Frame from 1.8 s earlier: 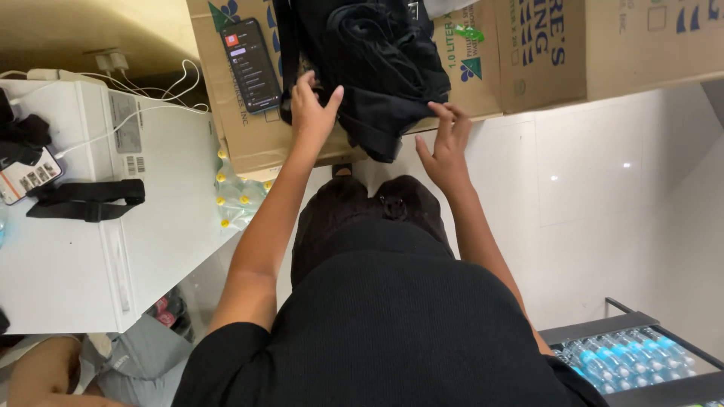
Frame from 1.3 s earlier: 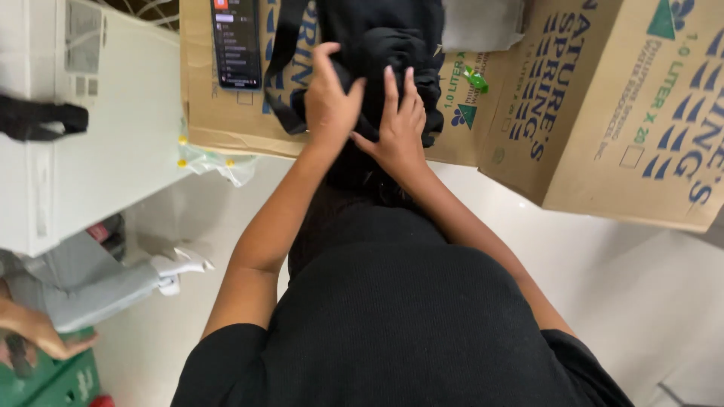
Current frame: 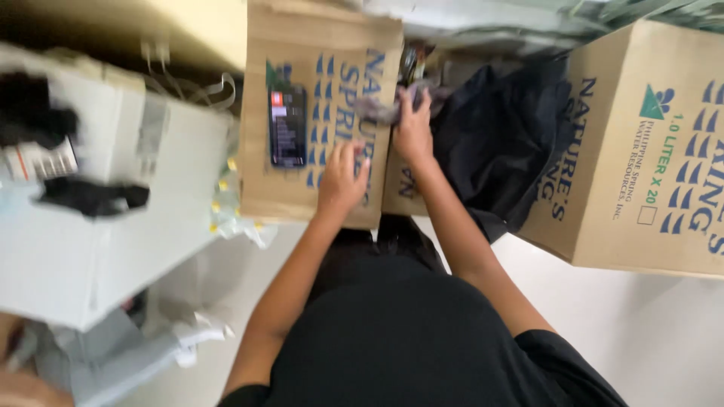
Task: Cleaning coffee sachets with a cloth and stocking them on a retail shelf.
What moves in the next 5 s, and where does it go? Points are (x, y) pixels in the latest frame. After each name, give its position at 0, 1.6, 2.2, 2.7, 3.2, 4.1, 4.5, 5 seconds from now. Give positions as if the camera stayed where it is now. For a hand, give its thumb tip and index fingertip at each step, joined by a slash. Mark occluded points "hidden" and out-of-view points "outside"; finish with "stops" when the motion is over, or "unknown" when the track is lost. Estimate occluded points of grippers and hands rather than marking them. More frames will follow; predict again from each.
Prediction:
purple and grey striped cloth: (398, 106) (319, 266) outside outside outside outside outside outside
left hand: (368, 162)/(364, 145) (336, 301)/(314, 301) outside outside outside outside outside outside
right hand: (406, 119)/(406, 80) (431, 392)/outside outside outside outside outside outside outside

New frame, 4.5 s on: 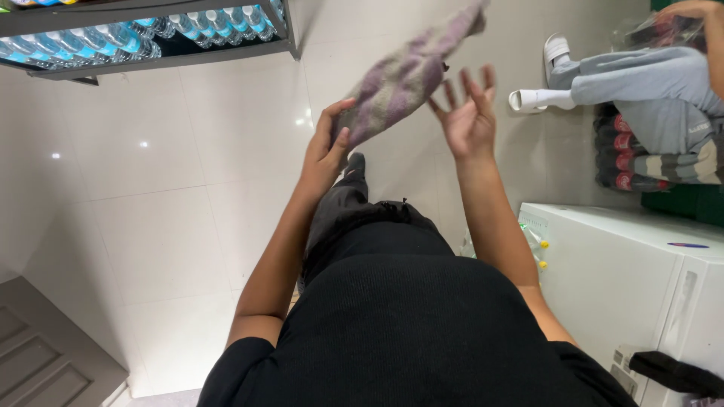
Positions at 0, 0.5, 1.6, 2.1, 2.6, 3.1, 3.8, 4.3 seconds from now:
purple and grey striped cloth: (405, 79) (318, 122) (400, 117) (412, 103) (394, 94) (369, 85) (375, 85) (493, 141)
left hand: (352, 132)/(354, 104) (321, 138)/(309, 87) (342, 125)/(349, 126) (361, 129)/(345, 116) (335, 119)/(328, 98) (299, 79)/(295, 79) (359, 84)/(351, 56) (475, 139)/(479, 107)
right hand: (468, 91)/(469, 74) (396, 99)/(387, 109) (449, 89)/(450, 75) (470, 72)/(469, 55) (457, 76)/(447, 57) (442, 61)/(453, 61) (392, 101)/(412, 57) (503, 153)/(540, 135)

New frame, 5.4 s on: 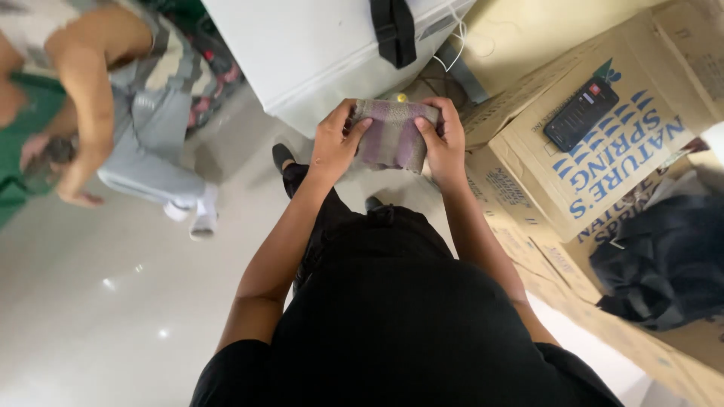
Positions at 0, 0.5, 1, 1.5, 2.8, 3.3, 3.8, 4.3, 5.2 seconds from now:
purple and grey striped cloth: (393, 135) (303, 56) outside outside (318, 335) outside outside outside outside
left hand: (371, 119)/(362, 104) (290, 33)/(288, 13) outside outside (335, 338)/(352, 316) outside outside outside outside
right hand: (416, 118)/(421, 104) (331, 43)/(337, 32) outside outside (323, 360)/(342, 358) outside outside outside outside

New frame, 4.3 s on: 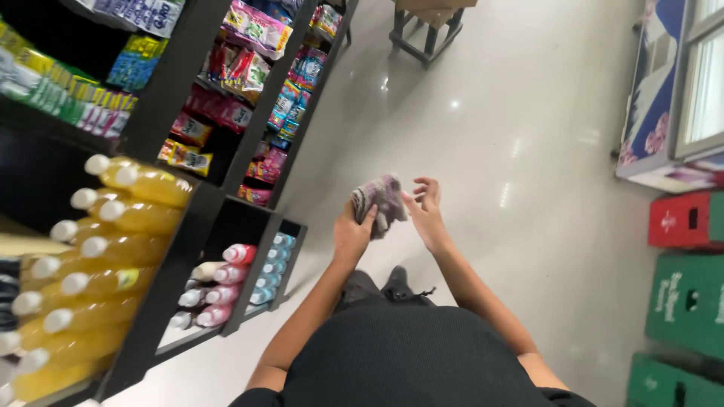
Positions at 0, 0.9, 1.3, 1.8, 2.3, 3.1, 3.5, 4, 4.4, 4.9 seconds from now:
purple and grey striped cloth: (380, 202) outside outside outside outside outside outside outside outside outside
left hand: (376, 208)/(361, 198) outside outside outside outside outside outside outside outside outside
right hand: (403, 196)/(414, 183) outside outside outside outside outside outside outside outside outside

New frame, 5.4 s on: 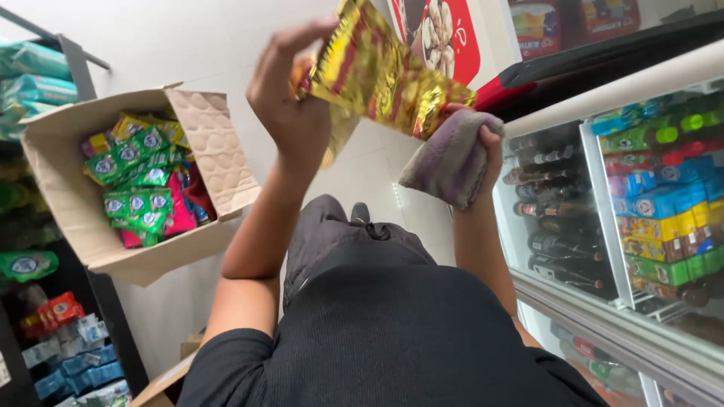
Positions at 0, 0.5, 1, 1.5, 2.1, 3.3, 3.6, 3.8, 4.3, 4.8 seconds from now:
purple and grey striped cloth: (455, 158) outside hidden hidden outside outside outside outside outside outside
strip of gold coffee sachets: (379, 81) outside outside outside outside outside outside outside outside outside
left hand: (331, 54)/(326, 27) outside outside outside outside outside outside outside outside outside
right hand: (487, 128)/(453, 106) outside outside outside outside outside outside outside outside outside

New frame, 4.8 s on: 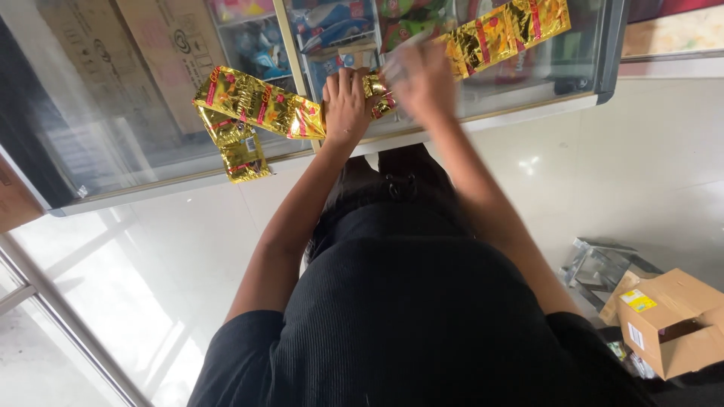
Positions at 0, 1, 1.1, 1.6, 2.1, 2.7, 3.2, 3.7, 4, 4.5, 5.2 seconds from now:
purple and grey striped cloth: (407, 62) (450, 50) (465, 49) (416, 66) (342, 73) (450, 42) (345, 77) (375, 73) (385, 67) (296, 90) (338, 92)
strip of gold coffee sachets: (368, 99) (363, 91) (364, 89) (357, 88) (364, 84) (371, 79) (373, 77) (323, 94) (336, 89) (342, 88) (371, 85)
left hand: (376, 97)/(363, 66) (324, 94)/(317, 81) (320, 94)/(317, 77) (309, 99)/(296, 73) (287, 109)/(268, 79) (236, 92)/(222, 93) (225, 103)/(219, 93) (209, 122)/(212, 111) (224, 111)/(215, 98) (237, 100)/(231, 91) (262, 106)/(260, 93)
right hand: (413, 78)/(416, 43) (430, 62)/(446, 30) (444, 54)/(462, 22) (401, 78)/(414, 45) (337, 89)/(336, 59) (430, 49)/(452, 18) (335, 93)/(343, 59) (367, 82)/(381, 50) (377, 81)/(393, 47) (301, 111)/(294, 75) (327, 101)/(333, 71)

